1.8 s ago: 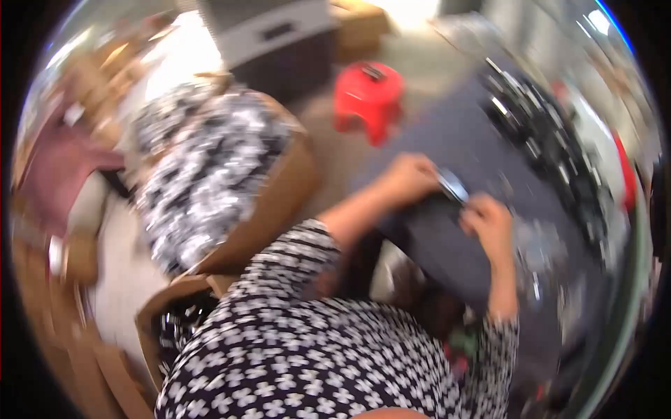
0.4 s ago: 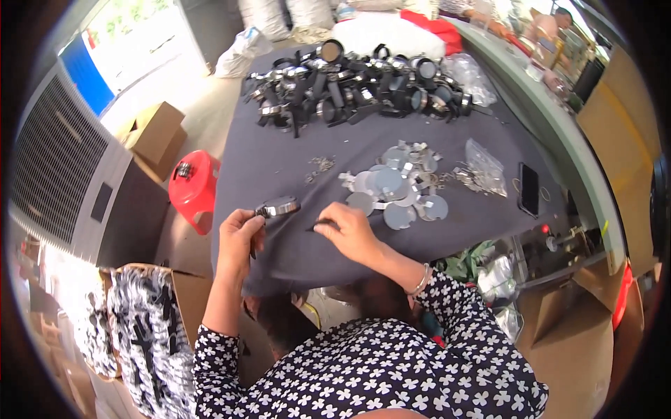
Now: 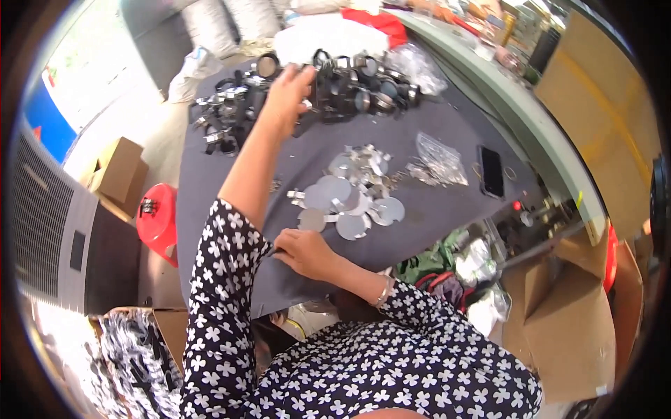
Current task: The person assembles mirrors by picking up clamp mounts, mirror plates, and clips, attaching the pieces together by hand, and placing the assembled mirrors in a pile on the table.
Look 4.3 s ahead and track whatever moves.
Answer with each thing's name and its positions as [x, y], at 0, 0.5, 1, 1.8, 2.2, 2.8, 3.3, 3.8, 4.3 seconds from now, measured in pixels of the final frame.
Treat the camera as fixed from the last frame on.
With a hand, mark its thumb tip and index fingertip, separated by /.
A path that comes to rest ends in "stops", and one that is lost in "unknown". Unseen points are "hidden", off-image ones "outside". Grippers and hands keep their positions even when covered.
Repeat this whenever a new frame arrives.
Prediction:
small flat black strip: [275, 251] [270, 257] [288, 249] [298, 245] [287, 251] [283, 257] stops
metal ring clamp mount with black handle: hidden hidden hidden hidden [202, 403] [212, 291] [233, 252] [233, 256] [242, 239]
round mirror plate with tab: hidden hidden hidden hidden hidden hidden hidden [334, 195] [298, 240]
left hand: [310, 71]/[301, 70] [147, 372]/[141, 369] outside outside [190, 406]/[194, 395] [208, 283]/[204, 257] [244, 260]/[225, 238] [254, 274]/[227, 243] [244, 257]/[228, 232]
right hand: [276, 257]/[282, 249] [272, 262]/[273, 252] [288, 249]/[291, 245] [296, 240]/[291, 225] [287, 242]/[283, 237] [264, 306]/[265, 297] [295, 249]/[297, 240] [332, 220]/[331, 217] [328, 260]/[324, 254]

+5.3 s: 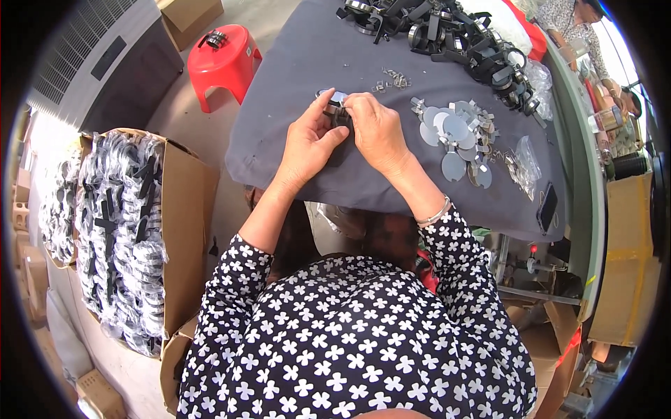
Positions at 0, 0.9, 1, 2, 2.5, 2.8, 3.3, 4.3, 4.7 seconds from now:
metal ring clamp mount with black handle: [335, 106] [334, 105] [334, 105] [334, 105] [335, 108] [334, 106] [324, 93] [353, 115] [332, 104]
round mirror plate with tab: [339, 97] [336, 101] [336, 101] [334, 100] [335, 104] [335, 102] [325, 90] [354, 112] [333, 100]
small metal spring clip: hidden hidden hidden hidden [373, 72] [369, 74] hidden hidden [355, 118]
left hand: [342, 133]/[333, 93] [330, 117]/[334, 109] [330, 118]/[334, 110] [329, 117]/[331, 108] [331, 117]/[334, 108] [329, 118]/[332, 110] [324, 105]/[326, 98] [350, 123]/[352, 113] [329, 114]/[332, 108]
right hand: [352, 112]/[353, 106] [380, 88]/[379, 85] [381, 87]/[381, 85] [357, 67]/[357, 65] [374, 68]/[375, 65] [373, 73]/[373, 74] [373, 104]/[366, 101] [408, 138]/[407, 134] [366, 118]/[368, 116]

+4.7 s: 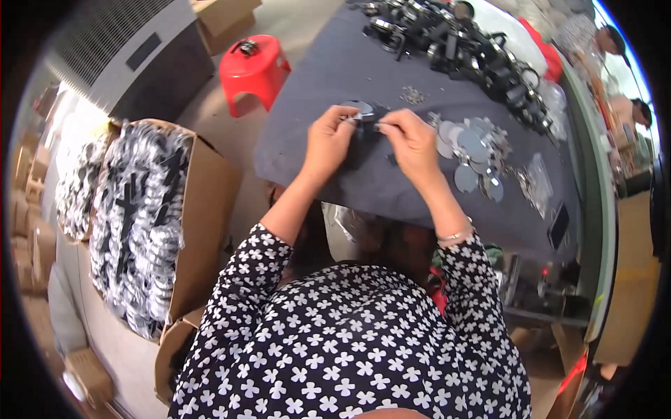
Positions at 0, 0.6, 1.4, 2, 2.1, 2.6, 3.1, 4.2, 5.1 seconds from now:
metal ring clamp mount with black handle: [356, 113] [367, 116] [354, 113] [350, 116] [359, 119] [358, 116] [364, 118] [369, 115] [371, 125]
round mirror plate with tab: [358, 109] [368, 111] [355, 109] [350, 111] [359, 114] [359, 112] [365, 114] [369, 110] [370, 119]
thin metal pin: hidden hidden hidden hidden hidden [426, 137] [367, 125] [363, 121] hidden
left hand: [353, 122]/[356, 116] [359, 128]/[363, 119] [339, 119]/[347, 114] [338, 124]/[344, 116] [343, 128]/[348, 118] [346, 123]/[354, 116] [349, 128]/[354, 122] [357, 125]/[363, 119] [367, 132]/[369, 124]
right hand: [386, 125]/[389, 124] [372, 125]/[375, 125] [496, 151]/[496, 150] [509, 169]/[509, 169] [511, 172]/[512, 172] [429, 136]/[431, 134] [373, 123]/[372, 128] [373, 121]/[373, 121] [381, 135]/[389, 123]

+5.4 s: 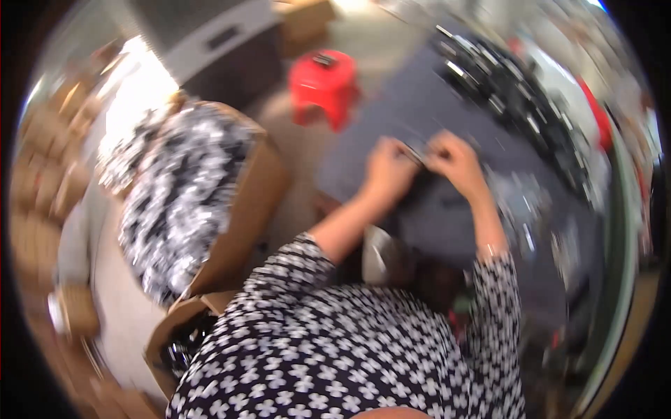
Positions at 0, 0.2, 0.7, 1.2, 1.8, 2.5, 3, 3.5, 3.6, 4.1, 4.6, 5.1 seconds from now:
small flat black strip: [457, 208] [457, 208] [448, 189] hidden hidden [463, 226] [466, 221] [459, 221] [466, 221] [470, 219] [474, 221] [477, 225]
metal ring clamp mount with black handle: [413, 154] [424, 156] [427, 175] [440, 182] [439, 191] [491, 171] hidden hidden hidden hidden hidden hidden
round mirror plate with tab: [415, 150] [426, 153] [429, 169] [441, 178] [465, 174] [493, 169] hidden hidden hidden hidden hidden hidden
left hand: [414, 159]/[406, 155] [413, 155]/[410, 154] [409, 164]/[410, 164] [425, 181]/[420, 180] [427, 192]/[419, 183] [477, 157]/[473, 158] [375, 122]/[373, 108] [238, 361]/[232, 360] [266, 356]/[259, 350] [272, 350]/[266, 348] [266, 327]/[261, 325] [271, 358]/[269, 357]
right hand: [434, 160]/[437, 156] [459, 175]/[460, 171] [444, 201]/[446, 192] [438, 188]/[439, 180] [429, 180]/[434, 174] [458, 229]/[467, 230] [456, 222]/[465, 223] [461, 221]/[464, 222] [470, 220]/[472, 222] [475, 220]/[480, 211] stops

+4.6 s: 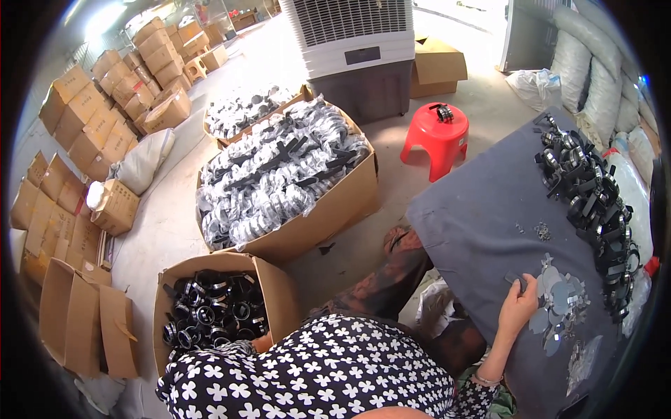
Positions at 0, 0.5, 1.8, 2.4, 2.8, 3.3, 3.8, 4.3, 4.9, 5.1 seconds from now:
metal ring clamp mount with black handle: hidden hidden hidden [434, 241] [470, 226] [504, 227] [503, 223] [490, 205] [502, 217] [505, 233]
left hand: [281, 314]/[278, 310] [268, 342]/[268, 341] [252, 305]/[250, 299] [451, 221]/[455, 235] [480, 197]/[480, 209] [498, 242]/[503, 220] [490, 236]/[494, 214] [476, 214]/[482, 197] [491, 225]/[497, 205] [493, 246]/[501, 229]
right hand: [518, 282]/[524, 276] [518, 283]/[524, 277] [521, 278]/[527, 272] [446, 292]/[451, 277] [460, 273]/[468, 272] [493, 256]/[493, 262] [480, 356]/[482, 353] [482, 371]/[485, 369] [547, 324]/[550, 324] [542, 306]/[546, 309]

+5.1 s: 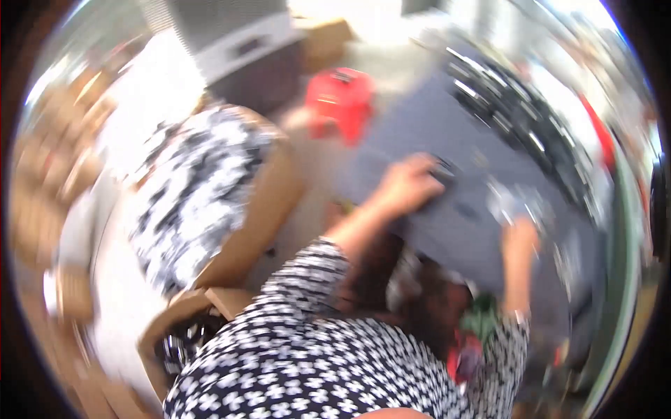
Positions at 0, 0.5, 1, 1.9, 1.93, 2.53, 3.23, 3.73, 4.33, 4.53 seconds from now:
metal ring clamp mount with black handle: [441, 170] [434, 161] [426, 158] [426, 165] [426, 165] [425, 163] [427, 161] [425, 162] [439, 168] [427, 166]
round mirror plate with tab: hidden [522, 210] [465, 206] [431, 156] [432, 157] [426, 159] [429, 157] [427, 157] [440, 164] [428, 161]
left hand: [434, 187]/[435, 167] [433, 178]/[431, 151] [423, 174]/[419, 148] [423, 183]/[422, 152] [424, 182]/[423, 153] [418, 172]/[424, 167] [420, 168]/[426, 164] [417, 167]/[423, 162] [425, 171]/[429, 165] [422, 173]/[427, 168]
right hand: [508, 225]/[512, 226] [529, 209]/[531, 202] [456, 236]/[465, 227] [436, 169]/[437, 165] [436, 169]/[437, 166] [437, 171]/[439, 170] [461, 155]/[460, 152] [441, 167]/[441, 167] [462, 173]/[464, 171] [458, 179]/[459, 179]

